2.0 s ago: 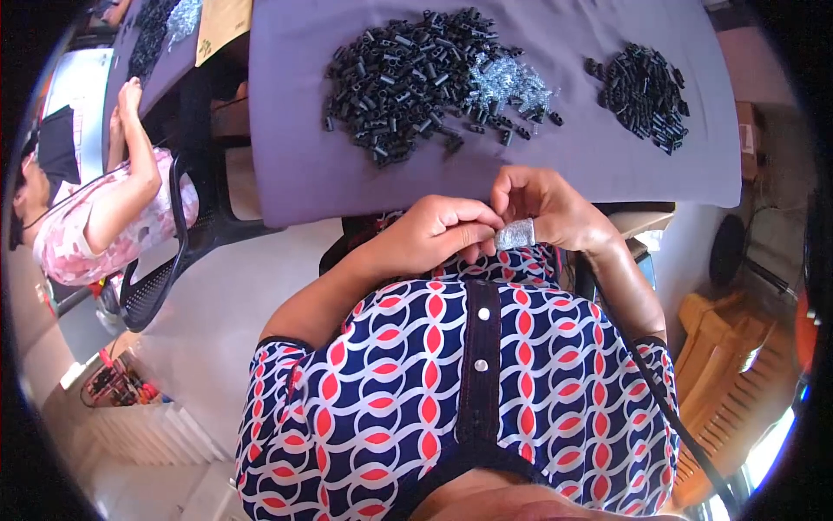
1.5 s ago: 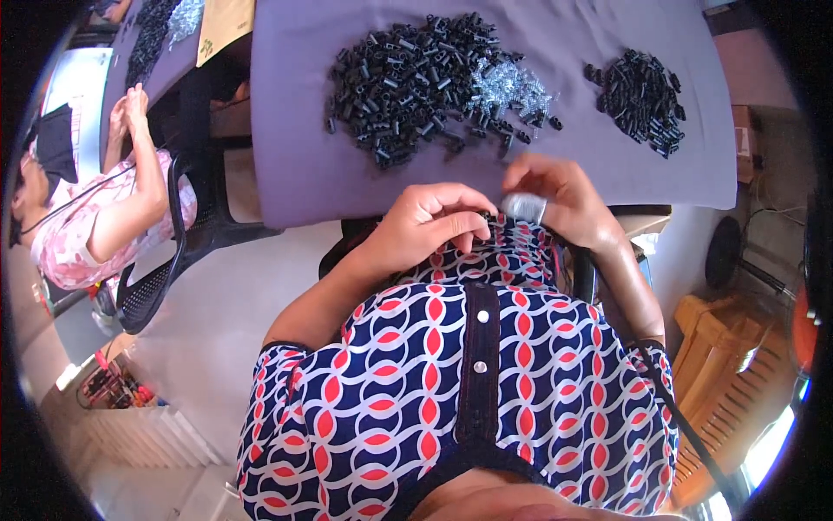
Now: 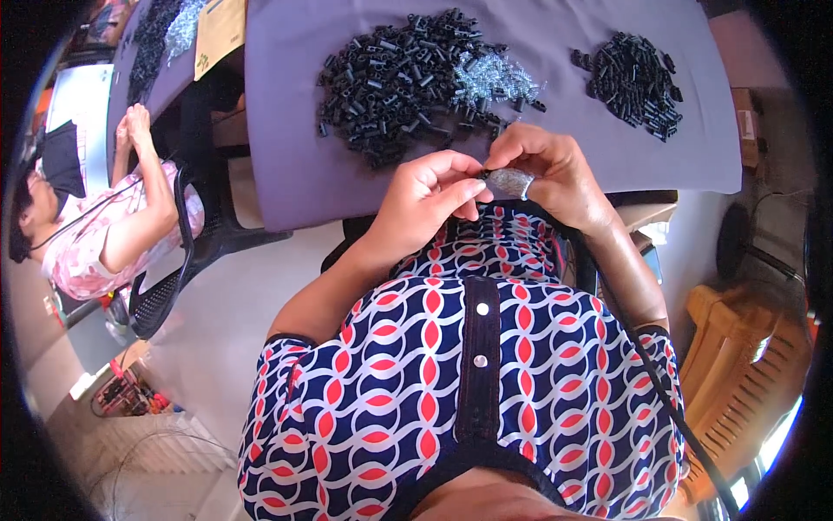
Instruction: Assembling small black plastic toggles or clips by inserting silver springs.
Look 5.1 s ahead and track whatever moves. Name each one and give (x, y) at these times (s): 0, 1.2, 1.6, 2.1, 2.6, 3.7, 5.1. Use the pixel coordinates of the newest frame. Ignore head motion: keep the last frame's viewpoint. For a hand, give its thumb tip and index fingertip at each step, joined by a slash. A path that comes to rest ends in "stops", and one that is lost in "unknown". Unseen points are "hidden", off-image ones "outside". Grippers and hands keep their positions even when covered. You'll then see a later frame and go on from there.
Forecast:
black plastic toggle: (482, 175) (484, 166) (492, 177) (497, 191) (498, 199) (498, 204) (578, 95)
left hand: (475, 183)/(484, 173) (476, 176)/(481, 168) (475, 176)/(484, 176) (483, 192)/(506, 194) (482, 197)/(503, 194) (485, 203)/(510, 200) (430, 146)/(434, 130)
right hand: (503, 190)/(493, 172) (500, 189)/(484, 136) (486, 197)/(478, 152) (479, 212)/(475, 166) (476, 222)/(457, 162) (481, 228)/(453, 164) (567, 101)/(573, 60)

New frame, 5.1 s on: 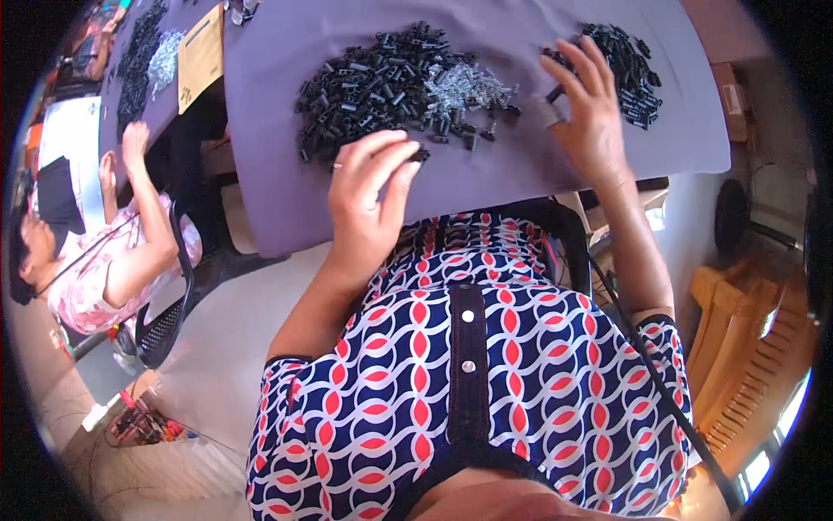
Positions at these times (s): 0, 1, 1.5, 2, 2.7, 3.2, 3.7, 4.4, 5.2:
black plastic toggle: (419, 155) hidden hidden hidden (440, 175) (437, 174) (454, 184) (463, 204) (451, 177)
left hand: (409, 163)/(411, 147) (429, 183)/(432, 169) (435, 178)/(442, 160) (432, 181)/(438, 165) (433, 183)/(439, 165) (432, 183)/(434, 169) (452, 192)/(451, 177) (455, 205)/(463, 195) (439, 181)/(452, 180)
right hand: (544, 101)/(545, 59) (513, 172)/(477, 150) (504, 122)/(480, 105) (500, 121)/(475, 109) (501, 119)/(488, 109) (484, 161)/(479, 147) (482, 192)/(469, 175) (489, 207)/(460, 192) (543, 103)/(521, 79)

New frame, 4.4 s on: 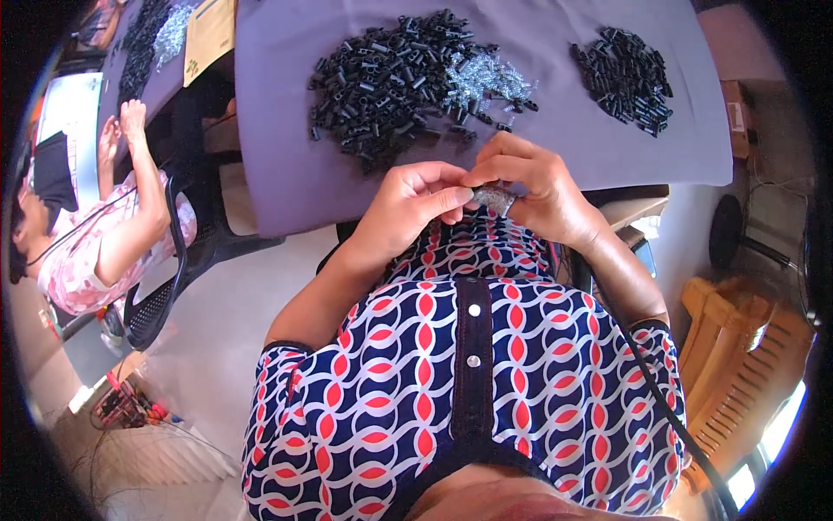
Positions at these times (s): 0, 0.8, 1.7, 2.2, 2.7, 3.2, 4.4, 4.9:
black plastic toggle: (474, 194) (463, 166) (462, 167) (465, 166) (464, 167) (467, 167) (481, 170) (483, 197)
left hand: (466, 194)/(473, 185) (451, 169)/(464, 169) (452, 173)/(464, 164) (453, 173)/(464, 165) (453, 173)/(464, 165) (457, 174)/(467, 167) (474, 179)/(479, 170) (470, 191)/(482, 198)
right hand: (500, 198)/(474, 181) (557, 101)/(538, 76) (510, 114)/(495, 94) (512, 116)/(495, 99) (475, 118)/(454, 100) (492, 121)/(471, 102) (510, 184)/(490, 165) (519, 200)/(494, 189)

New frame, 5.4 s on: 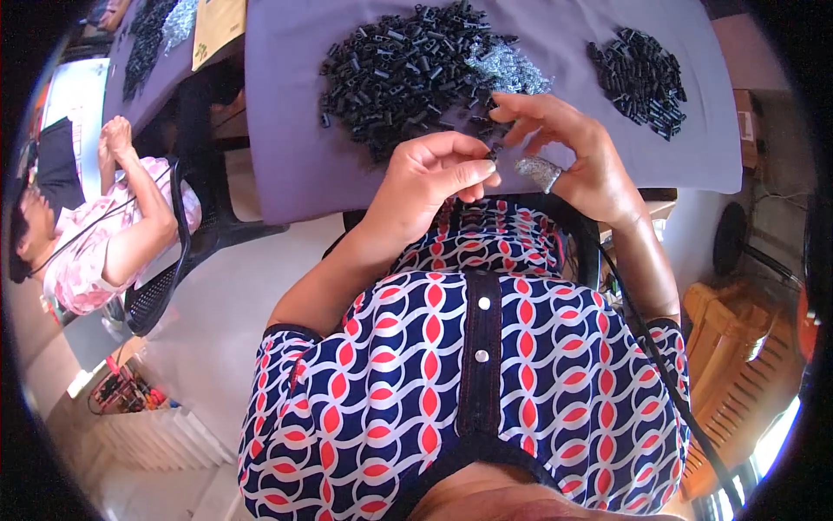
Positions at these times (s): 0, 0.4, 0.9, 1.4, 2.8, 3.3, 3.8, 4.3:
black plastic toggle: (492, 158) (505, 169) (511, 188) (503, 181) hidden hidden hidden hidden
left hand: (482, 164)/(489, 159) (496, 179)/(501, 170) (495, 194)/(516, 187) (492, 180)/(506, 179) (476, 152)/(481, 136) (461, 156)/(463, 145) stops
right hand: (530, 175)/(498, 99) (501, 188)/(488, 136) (491, 207)/(477, 153) (485, 200)/(476, 146) (572, 115)/(579, 72) (523, 153)/(499, 133) (512, 124)/(494, 101) (502, 112)/(493, 96)

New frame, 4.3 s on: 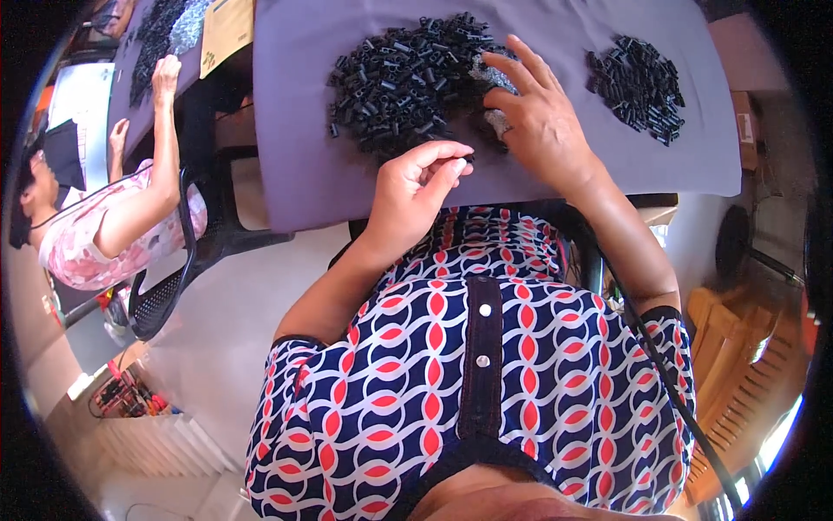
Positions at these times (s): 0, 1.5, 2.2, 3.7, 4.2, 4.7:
left hand: (459, 164)/(468, 151) (461, 173)/(466, 159) (461, 146)/(470, 132) (452, 172)/(459, 159) (468, 180)/(469, 169) (468, 180)/(470, 168)
right hand: (503, 119)/(494, 103) (522, 116)/(512, 90) (557, 161)/(546, 133) (514, 154)/(497, 129) (522, 135)/(505, 107) (539, 137)/(515, 109)

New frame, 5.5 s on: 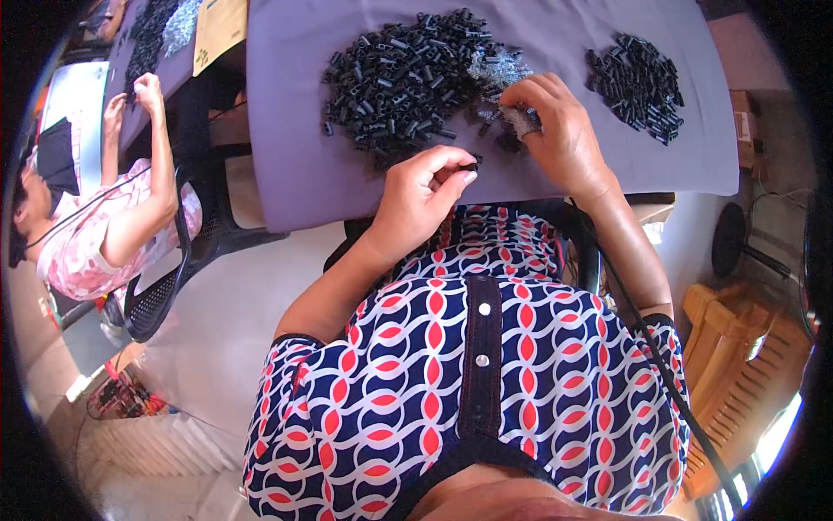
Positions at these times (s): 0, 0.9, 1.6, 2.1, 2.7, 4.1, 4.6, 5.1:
black plastic toggle: (469, 167) hidden hidden (454, 175) (459, 175) (485, 179) (479, 175) (482, 171)
right hand: (531, 127)/(511, 101) (514, 142)/(503, 122) (496, 236)/(493, 213) (492, 172)/(480, 157) (526, 139)/(509, 115) (524, 187)/(500, 173) (525, 184)/(496, 168) (522, 173)/(503, 136)

